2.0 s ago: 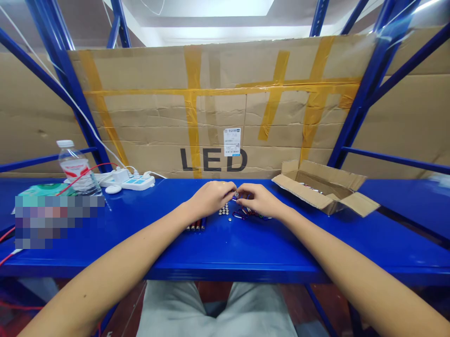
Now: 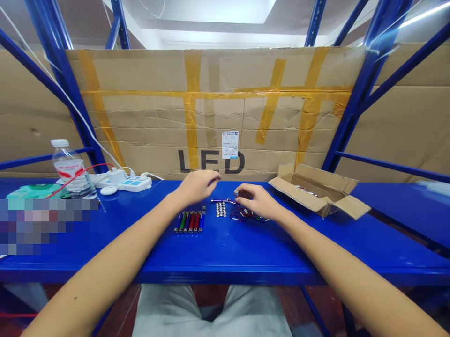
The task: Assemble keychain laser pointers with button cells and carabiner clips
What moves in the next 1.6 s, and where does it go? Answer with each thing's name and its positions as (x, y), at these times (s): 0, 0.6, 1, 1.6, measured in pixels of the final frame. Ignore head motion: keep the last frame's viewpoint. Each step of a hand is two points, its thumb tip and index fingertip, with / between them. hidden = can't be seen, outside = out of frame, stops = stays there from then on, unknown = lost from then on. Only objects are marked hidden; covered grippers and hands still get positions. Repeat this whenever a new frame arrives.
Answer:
small metal end cap: hidden (206, 200) (228, 193) (229, 193)
left hand: (216, 184)/(220, 184) (203, 201)/(205, 203) (228, 193)/(230, 194) (234, 192)/(232, 193)

